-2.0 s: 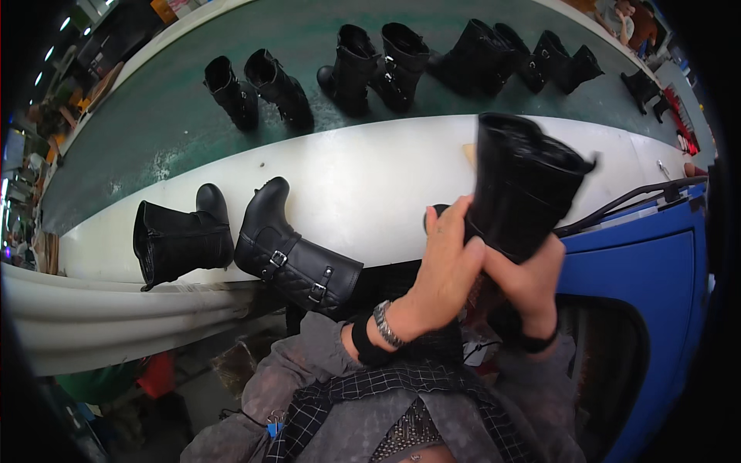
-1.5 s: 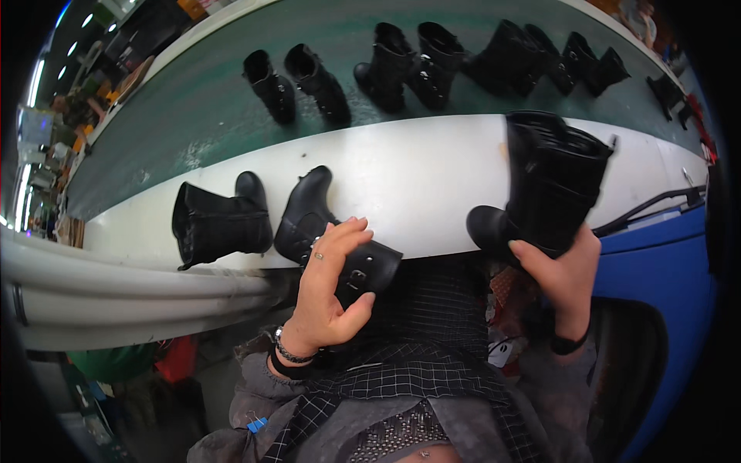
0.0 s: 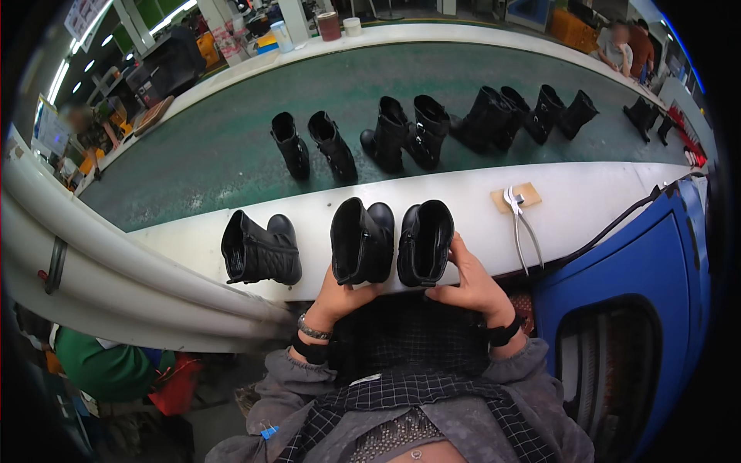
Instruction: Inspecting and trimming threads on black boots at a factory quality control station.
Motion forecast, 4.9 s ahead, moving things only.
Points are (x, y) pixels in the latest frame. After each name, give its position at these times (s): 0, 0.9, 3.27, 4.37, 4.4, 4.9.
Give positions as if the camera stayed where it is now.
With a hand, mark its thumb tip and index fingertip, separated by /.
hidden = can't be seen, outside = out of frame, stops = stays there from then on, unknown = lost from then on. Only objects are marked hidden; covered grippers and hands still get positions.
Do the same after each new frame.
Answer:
black buckled boot: (425, 243) (469, 222) (457, 192) (423, 212) (431, 215) (377, 173)
black buckled boot: (362, 241) (367, 248) (401, 207) (396, 213) (403, 216) (356, 192)
left hand: (373, 286)/(370, 246) (389, 266)/(376, 232) (382, 184)/(420, 204) (430, 253)/(378, 215) (433, 257)/(385, 221) (376, 263)/(360, 241)
right hand: (433, 289)/(432, 223) (454, 245)/(461, 202) (467, 171)/(439, 184) (421, 243)/(434, 208) (412, 259)/(436, 213) (367, 169)/(380, 147)

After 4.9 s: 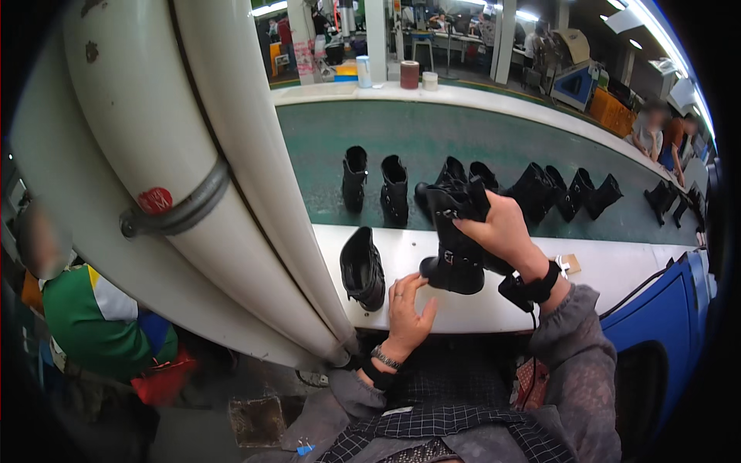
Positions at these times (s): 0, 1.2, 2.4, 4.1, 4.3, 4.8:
black buckled boot: (472, 226) (322, 179) stops
black buckled boot: (449, 237) (299, 192) (299, 192) (299, 192) hidden hidden
black buckled boot: (362, 269) (362, 269) (370, 266) (477, 294) (501, 299) (504, 312)
black buckled boot: (354, 178) (352, 179) (517, 274) (515, 308) (499, 314) (497, 330)
left hand: (434, 301)/(426, 280) (434, 307)/(428, 299) (388, 279)/(347, 269) (467, 322)/(451, 303) (490, 326)/(478, 304) (492, 347)/(470, 332)
right hand: (458, 221)/(468, 205) (351, 177)/(354, 173) (507, 285)/(512, 270) (494, 322)/(513, 292) (485, 327)/(516, 302) (484, 337)/(516, 316)

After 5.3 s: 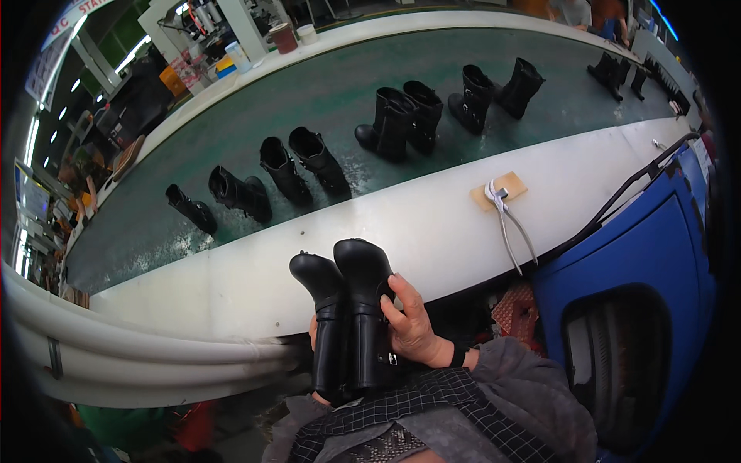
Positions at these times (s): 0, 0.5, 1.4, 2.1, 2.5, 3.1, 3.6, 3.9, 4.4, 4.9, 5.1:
black buckled boot: (326, 318) (322, 306) (325, 276) (331, 273) (304, 315) (242, 294) (326, 267) (329, 267) (308, 280) (278, 302) (281, 276)
black buckled boot: (368, 310) (358, 267) (409, 246) (410, 239) (341, 304) (309, 270) (375, 257) (376, 259) (364, 258) (323, 301) (332, 286)
left hand: (353, 334)/(336, 319) (366, 309)/(331, 282) (339, 285)/(329, 264) (343, 283)/(334, 258) (335, 268)/(307, 243) (289, 301)/(265, 261) (425, 318)/(312, 305) (421, 312)/(315, 306) (401, 336)/(293, 313) (335, 300)/(311, 289) (338, 294)/(300, 290)
right hand: (381, 317)/(381, 298) (381, 309)/(381, 255) (411, 269)/(399, 226) (410, 261)/(398, 219) (369, 323)/(309, 247) (290, 232)/(282, 227) (357, 225)/(343, 230) (356, 217)/(339, 228) (349, 213)/(331, 222) (349, 290)/(296, 267) (287, 211)/(264, 172)

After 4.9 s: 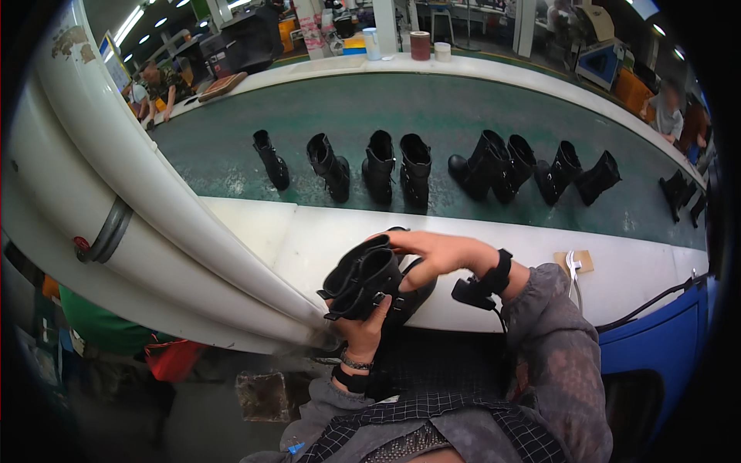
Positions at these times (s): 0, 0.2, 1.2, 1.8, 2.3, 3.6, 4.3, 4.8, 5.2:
black buckled boot: (353, 272) (354, 253) (344, 215) (331, 156) (310, 167) stops
black buckled boot: (384, 289) (389, 281) (378, 236) (351, 165) (350, 162) (350, 162) (350, 162) (339, 168) (376, 161)
black buckled boot: (329, 167) (329, 167) (427, 173) (440, 174) (426, 171) (436, 290) (518, 294) stops
black buckled boot: (379, 167) (379, 167) (458, 183) (465, 190) (452, 189) (534, 286) (550, 270) (571, 278) (571, 278)
black buckled boot: (415, 169) (415, 169) (484, 146) (452, 167) stops
left hand: (385, 295)/(368, 277) (386, 292)/(353, 274) (359, 236)/(330, 231) (350, 167)/(324, 164) (453, 277)/(437, 251) (437, 305)/(437, 284) (447, 247)/(449, 225) (344, 167)/(334, 172) (365, 144)/(358, 141)
right hand: (408, 290)/(367, 251) (376, 200)/(368, 157) (456, 170)/(465, 154) (460, 179)/(468, 164) (439, 162)/(444, 146) (520, 291)/(516, 276) (521, 303)/(530, 282) (520, 319)/(532, 295) (542, 339)/(576, 328)

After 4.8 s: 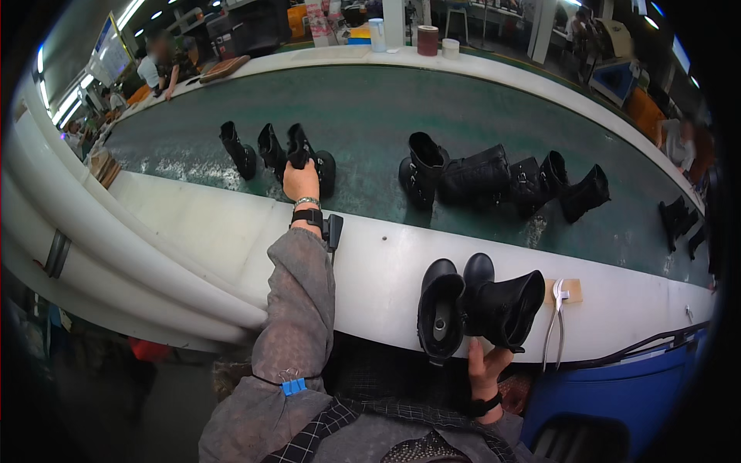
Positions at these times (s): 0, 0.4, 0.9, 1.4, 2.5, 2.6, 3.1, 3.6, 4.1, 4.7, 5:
black buckled boot: (309, 160) (320, 159) (446, 179) (447, 239) (348, 299) stops
metal lasting pliers: (557, 318) (557, 318) (557, 318) (557, 318) (557, 318) (570, 315) (577, 317) (568, 396) (451, 369) (410, 343) (411, 341)
left hand: (313, 160)/(304, 163) (305, 142)/(300, 138) (380, 217)/(370, 178) (433, 339)/(413, 285) (364, 354)/(337, 328) (367, 349)/(329, 310) (373, 349)/(327, 298) (374, 351)/(330, 298) (376, 352)/(331, 300) stops
right hand: (469, 341)/(489, 318) (474, 375)/(514, 373) (421, 290)/(495, 233) (486, 332)/(488, 265) (560, 363)/(576, 332) (559, 360)/(574, 329) (570, 356)/(576, 346) (533, 408)/(536, 375) (426, 405)/(426, 366) (422, 374)/(417, 352) (420, 373)/(416, 349)

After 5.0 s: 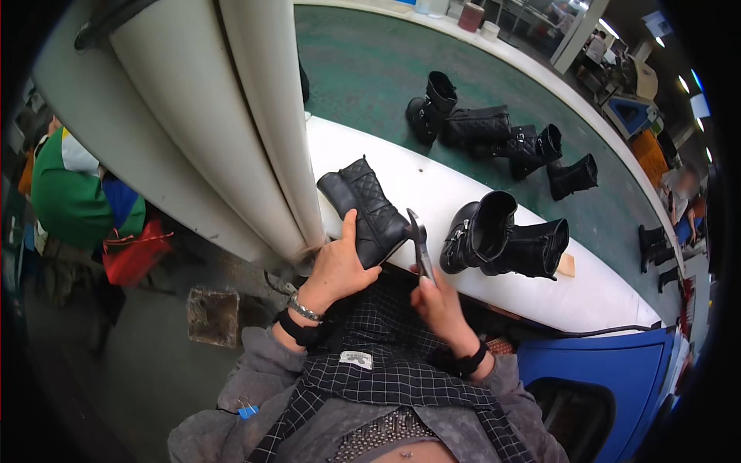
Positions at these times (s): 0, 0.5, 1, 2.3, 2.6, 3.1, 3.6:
black buckled boot: (365, 211) (365, 214) (362, 209) (299, 95) stops
black buckled boot: (478, 231) (478, 231) (478, 231) (478, 231) (483, 235) (457, 243) (461, 244)
black buckled boot: (529, 248) (529, 248) (529, 248) (529, 248) (530, 248) (523, 277) (527, 280)
metal lasting pliers: (421, 250) (420, 253) (403, 272) (560, 290) stops
left hand: (377, 267)/(349, 208) (372, 270)/(346, 211) (375, 269)/(346, 209) (389, 148)/(384, 124) (448, 285)/(455, 244) (440, 265)/(447, 250) (438, 273)/(444, 256)
right hand: (422, 288)/(419, 266) (422, 287)/(413, 277) (411, 307)/(406, 296) (538, 307)/(567, 289) (485, 267)/(513, 249) (502, 291)/(495, 276) (501, 297)/(499, 279)

